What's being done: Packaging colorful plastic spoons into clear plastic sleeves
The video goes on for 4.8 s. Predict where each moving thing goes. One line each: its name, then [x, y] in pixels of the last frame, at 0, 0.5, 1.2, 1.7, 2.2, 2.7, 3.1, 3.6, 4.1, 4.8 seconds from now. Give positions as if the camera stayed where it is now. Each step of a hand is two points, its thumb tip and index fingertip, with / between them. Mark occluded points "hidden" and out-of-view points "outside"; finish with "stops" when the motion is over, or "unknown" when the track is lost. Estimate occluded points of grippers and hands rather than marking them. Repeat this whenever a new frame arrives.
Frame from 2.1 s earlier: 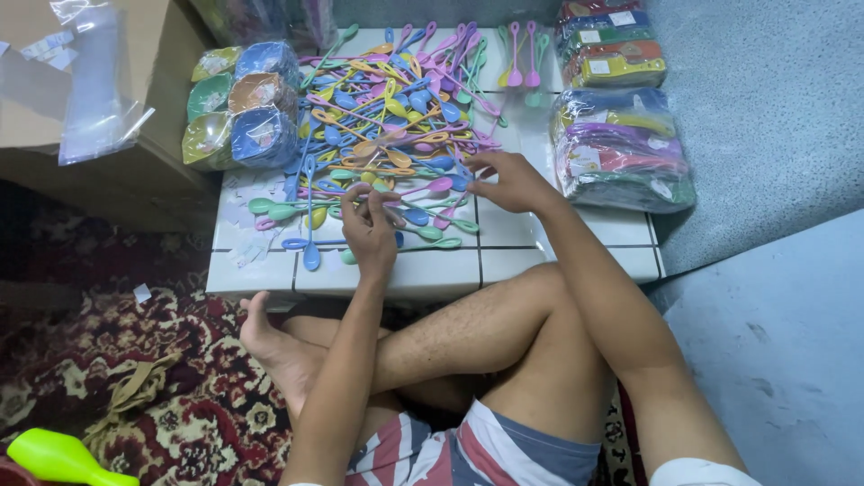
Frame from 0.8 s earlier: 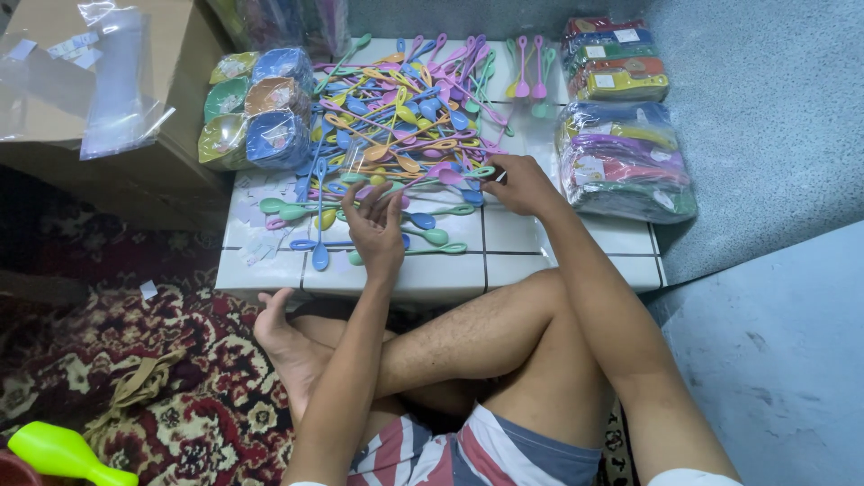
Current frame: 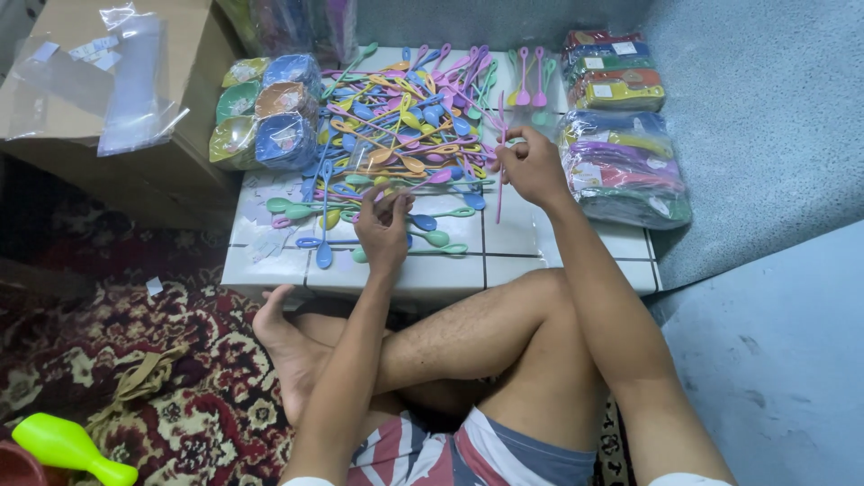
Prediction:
pink plastic spoon: [501, 159] [468, 163] [441, 198] [463, 209] [466, 199] [465, 199] [460, 200] [438, 199] [447, 210] [460, 201]
clear plastic sleeve: [374, 178] [369, 175] [377, 175] [385, 163] [385, 154] [383, 157] [373, 164] stops
left hand: [403, 197]/[388, 183] [415, 197]/[399, 188] [416, 194]/[403, 192] [413, 190]/[405, 191] [418, 183]/[414, 178] [409, 183]/[412, 174] [416, 185]/[408, 181] [406, 184]/[407, 173] [404, 181]/[404, 171] [405, 181]/[399, 170]
right hand: [498, 151]/[495, 144] [462, 160]/[470, 159] [439, 207]/[436, 199] [439, 197]/[440, 193] [444, 189]/[452, 189] [444, 180]/[443, 180] [450, 184]/[440, 171] [432, 195]/[428, 197] [442, 202]/[433, 191] [456, 203]/[483, 158]

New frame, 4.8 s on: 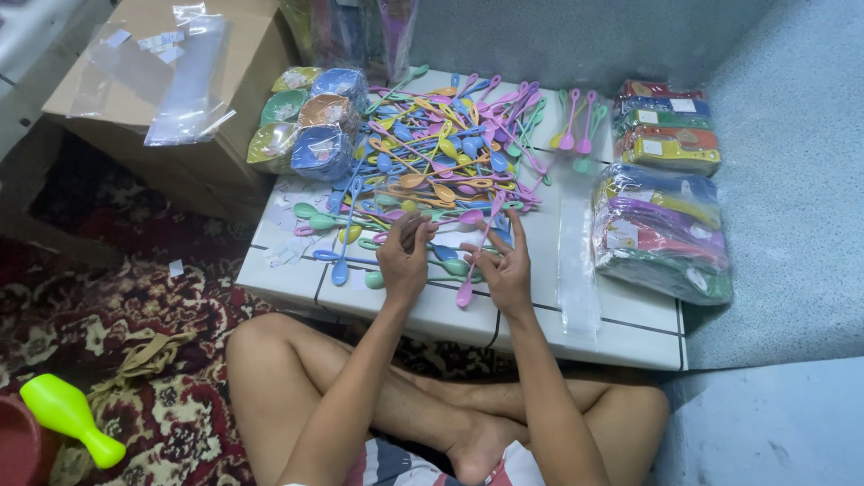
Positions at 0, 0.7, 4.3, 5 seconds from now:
pink plastic spoon: [479, 252] [446, 252] [482, 252] [487, 232]
clear plastic sleeve: [398, 200] [394, 204] [473, 209] [486, 204]
left hand: [426, 224]/[421, 212] [422, 224]/[417, 214] outside [445, 221]/[463, 233]
right hand: [475, 255]/[511, 211] [451, 270]/[447, 247] [475, 251]/[478, 226] [491, 242]/[488, 228]

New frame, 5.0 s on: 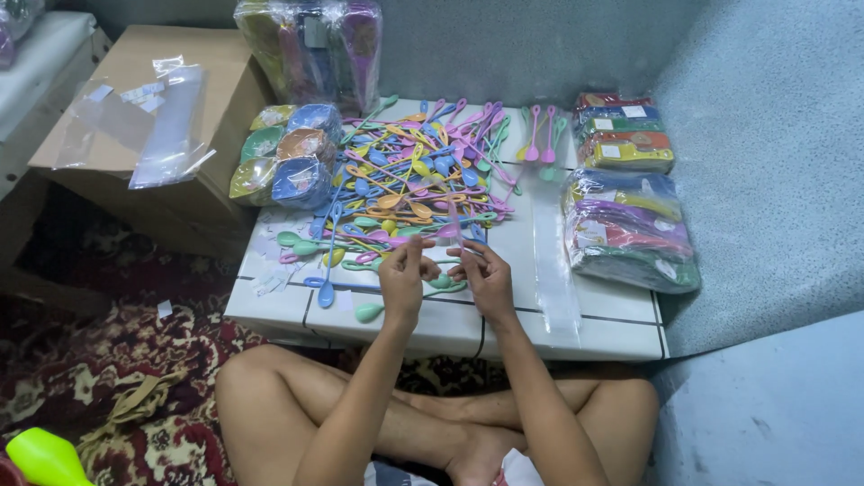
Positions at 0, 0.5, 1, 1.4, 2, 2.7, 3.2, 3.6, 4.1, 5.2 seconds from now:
pink plastic spoon: [458, 243] [437, 236] [413, 240] [422, 227] [437, 226] [444, 209] [454, 208] [467, 202] [467, 204] [465, 185]
clear plastic sleeve: [454, 216] [425, 215] [364, 208] [408, 214] [431, 219] [443, 204] [454, 203] [467, 199] [467, 202] [465, 183]
left hand: [415, 235]/[434, 245] [455, 247]/[429, 228] [398, 224]/[367, 214] [440, 243]/[407, 219] [470, 279]/[423, 226] [451, 265]/[408, 230] [456, 268]/[421, 227] [450, 261]/[417, 230] [451, 264]/[423, 227] [456, 269]/[430, 230]
right hand: [463, 252]/[460, 239] [445, 267]/[450, 255] [442, 270]/[453, 243] [460, 253]/[457, 242] [465, 251]/[462, 239] [459, 254]/[457, 250] [462, 250]/[463, 242] [452, 256]/[458, 246] [461, 253]/[467, 243] [464, 240]/[471, 222]

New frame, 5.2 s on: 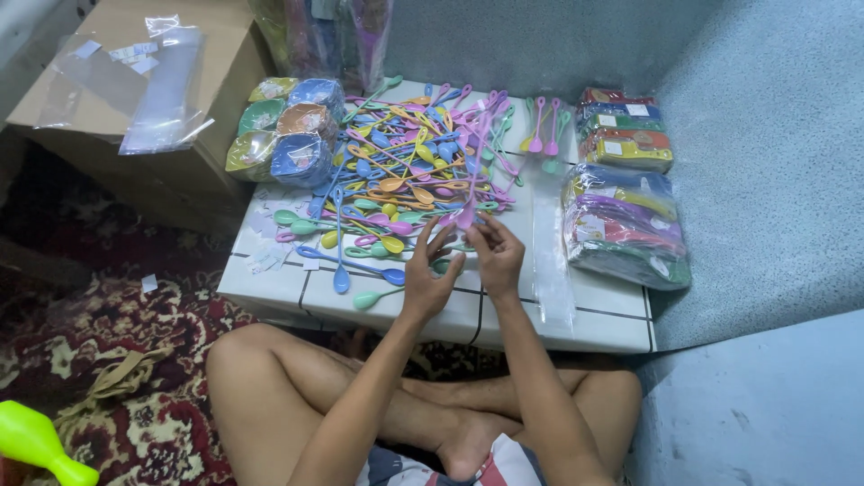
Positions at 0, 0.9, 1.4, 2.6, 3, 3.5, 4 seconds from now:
pink plastic spoon: [475, 173] [504, 132] [504, 132] [536, 124] [583, 77] [562, 129] [562, 129]
clear plastic sleeve: [475, 170] [504, 132] [504, 132] [536, 124] [580, 77] [562, 129] [562, 129]
left hand: [462, 256]/[437, 216] [460, 254]/[464, 251] stops
right hand: [470, 228]/[478, 210] [467, 296]/[441, 278] unknown

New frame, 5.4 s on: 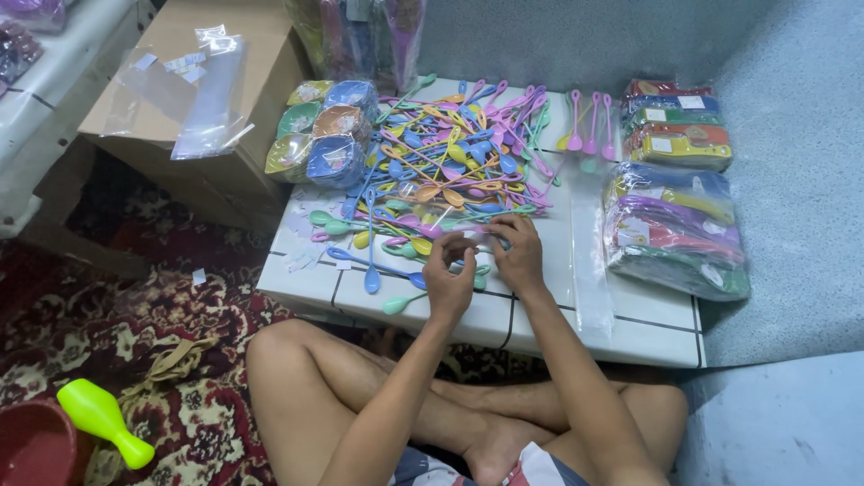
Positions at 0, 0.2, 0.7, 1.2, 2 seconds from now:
clear plastic sleeve: [440, 220] [432, 213] [429, 222] [427, 223] [408, 220]
pink plastic spoon: [454, 229] [472, 227] [492, 224] [503, 239] [513, 260]
right hand: [491, 236]/[484, 227] [499, 230]/[503, 226] [527, 224]/[534, 214] [512, 233]/[515, 235] [548, 246]/[547, 227]

